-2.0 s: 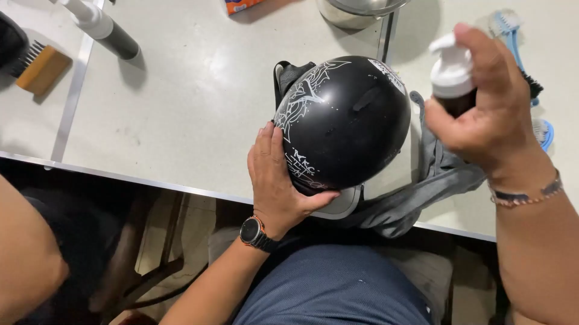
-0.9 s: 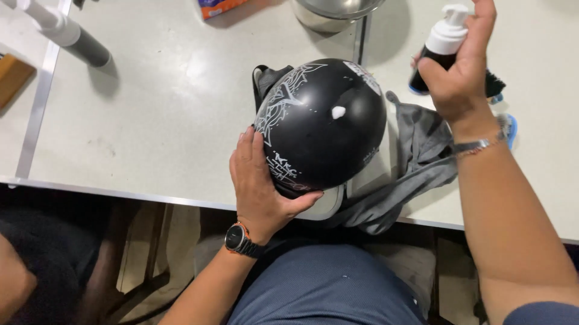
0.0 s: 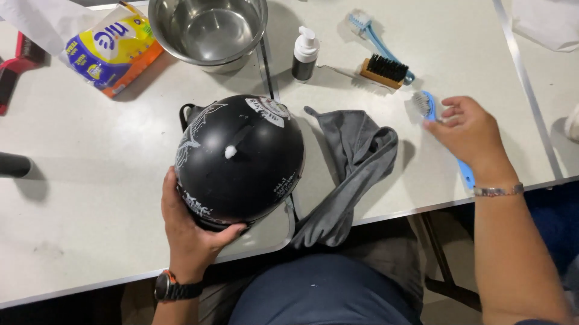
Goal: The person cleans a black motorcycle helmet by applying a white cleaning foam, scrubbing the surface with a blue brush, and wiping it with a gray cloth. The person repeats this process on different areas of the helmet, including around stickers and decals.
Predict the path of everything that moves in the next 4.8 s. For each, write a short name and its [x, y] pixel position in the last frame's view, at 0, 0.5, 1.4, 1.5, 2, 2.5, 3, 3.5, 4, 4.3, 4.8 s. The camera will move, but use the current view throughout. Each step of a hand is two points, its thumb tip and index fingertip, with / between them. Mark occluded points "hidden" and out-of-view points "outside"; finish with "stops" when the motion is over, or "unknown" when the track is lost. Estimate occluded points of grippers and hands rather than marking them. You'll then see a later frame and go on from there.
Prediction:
blue long-handled scrub brush: [448, 140] [318, 168] [294, 160] [282, 144] [277, 192] [278, 168] [314, 177] [279, 176] [288, 203] [270, 203] [241, 208]
left hand: [243, 225]/[170, 172] [253, 235]/[169, 177] [251, 224]/[173, 177] stops
right hand: [424, 123]/[441, 106] [315, 176]/[311, 152] [294, 162]/[286, 151] [284, 142]/[276, 129] [278, 192]/[264, 183] [276, 164]/[265, 155] [308, 178]/[303, 168] [274, 174]/[263, 162] [282, 192]/[267, 185] [258, 189]/[236, 186] [224, 200]/[205, 195]

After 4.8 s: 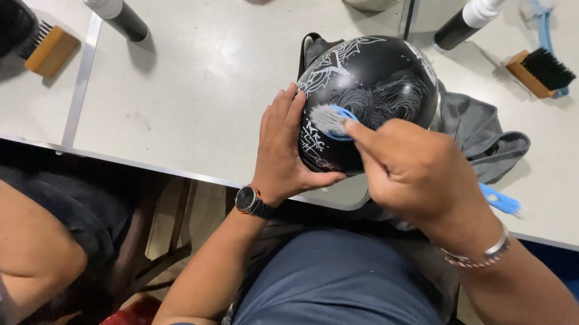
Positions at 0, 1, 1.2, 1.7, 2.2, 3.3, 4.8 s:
blue long-handled scrub brush: [398, 151] [436, 110] [459, 105] [455, 114] [453, 122] [444, 150] [404, 143]
right hand: [361, 138]/[347, 126] [402, 89]/[391, 75] [430, 86]/[422, 69] [426, 105]/[423, 87] [431, 114]/[429, 100] [428, 146]/[430, 133] [366, 126]/[349, 121]

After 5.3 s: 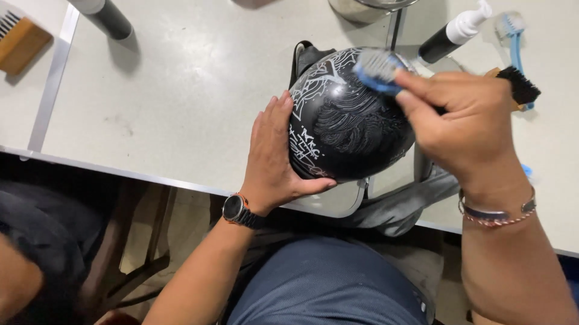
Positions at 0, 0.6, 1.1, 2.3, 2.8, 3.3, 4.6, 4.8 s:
blue long-handled scrub brush: [430, 104] [440, 115] [459, 130] [434, 129] [422, 110] [446, 146] [507, 170] [512, 172]
gray cloth: [430, 181] [430, 181] [430, 181] [430, 181] [430, 181] [430, 181] [516, 145] [430, 89]
right hand: [399, 91]/[396, 73] [413, 107]/[414, 90] [439, 122]/[444, 108] [397, 114]/[386, 104] [382, 94]/[370, 93] [424, 138]/[421, 125] outside [382, 95]/[384, 58]

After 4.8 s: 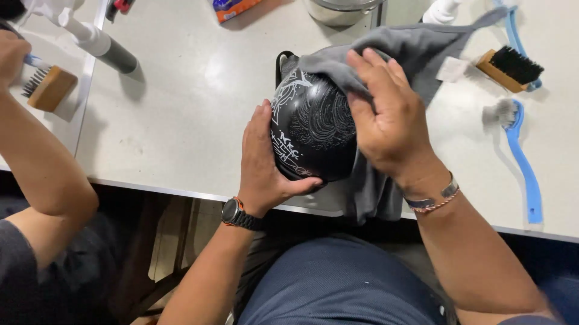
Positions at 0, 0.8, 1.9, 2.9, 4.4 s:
black motorcycle helmet: [333, 117] [333, 122] [338, 110] [340, 113] [344, 111]
blue long-handled scrub brush: [521, 158] [521, 158] [521, 158] [521, 158] [418, 144]
gray cloth: [398, 81] [360, 95] [435, 142] [448, 132] [448, 132]
left hand: [322, 179]/[266, 108] [321, 176]/[268, 109] [323, 177]/[267, 106] [273, 150]/[280, 65] [327, 93]/[331, 58]
right hand: [353, 93]/[350, 58] [288, 127]/[282, 97] [470, 143]/[475, 143] [390, 180]/[405, 129] [404, 144]/[409, 123]

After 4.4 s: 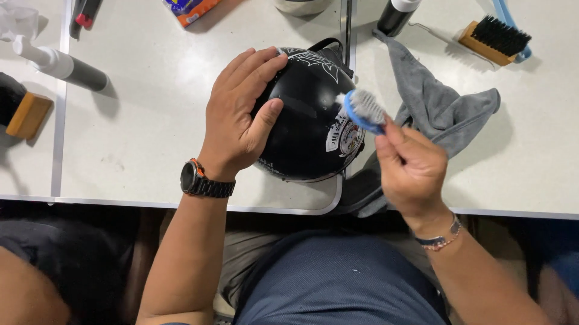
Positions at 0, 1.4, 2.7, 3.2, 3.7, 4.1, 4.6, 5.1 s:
blue long-handled scrub brush: [388, 139] [373, 178] [379, 160] [379, 149] [374, 163] [376, 181] [377, 152] [385, 141]
right hand: [375, 139]/[379, 117] [359, 172]/[366, 156] [365, 152]/[375, 134] [367, 141]/[374, 126] [359, 158]/[369, 141] [355, 177]/[364, 158] [364, 143]/[370, 127] [364, 135]/[376, 114]

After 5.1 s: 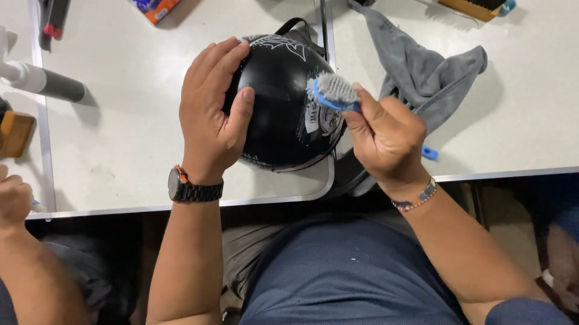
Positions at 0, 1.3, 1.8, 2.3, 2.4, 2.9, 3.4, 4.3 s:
blue long-handled scrub brush: [369, 114] [362, 145] [369, 110] [369, 147] [378, 115] [363, 144] [368, 91] [360, 120]
left hand: [248, 86]/[247, 47] [247, 87]/[247, 48] [248, 86]/[248, 47] [247, 87]/[247, 48] [248, 86]/[248, 48] [246, 88]/[245, 49] [247, 87]/[246, 47] [233, 88]/[242, 49]
right hand: [349, 112]/[359, 88] [339, 150]/[343, 128] [349, 106]/[351, 87] [350, 149]/[358, 123] [358, 110]/[367, 89] [339, 148]/[347, 123] [345, 93]/[351, 65] [330, 124]/[330, 99]

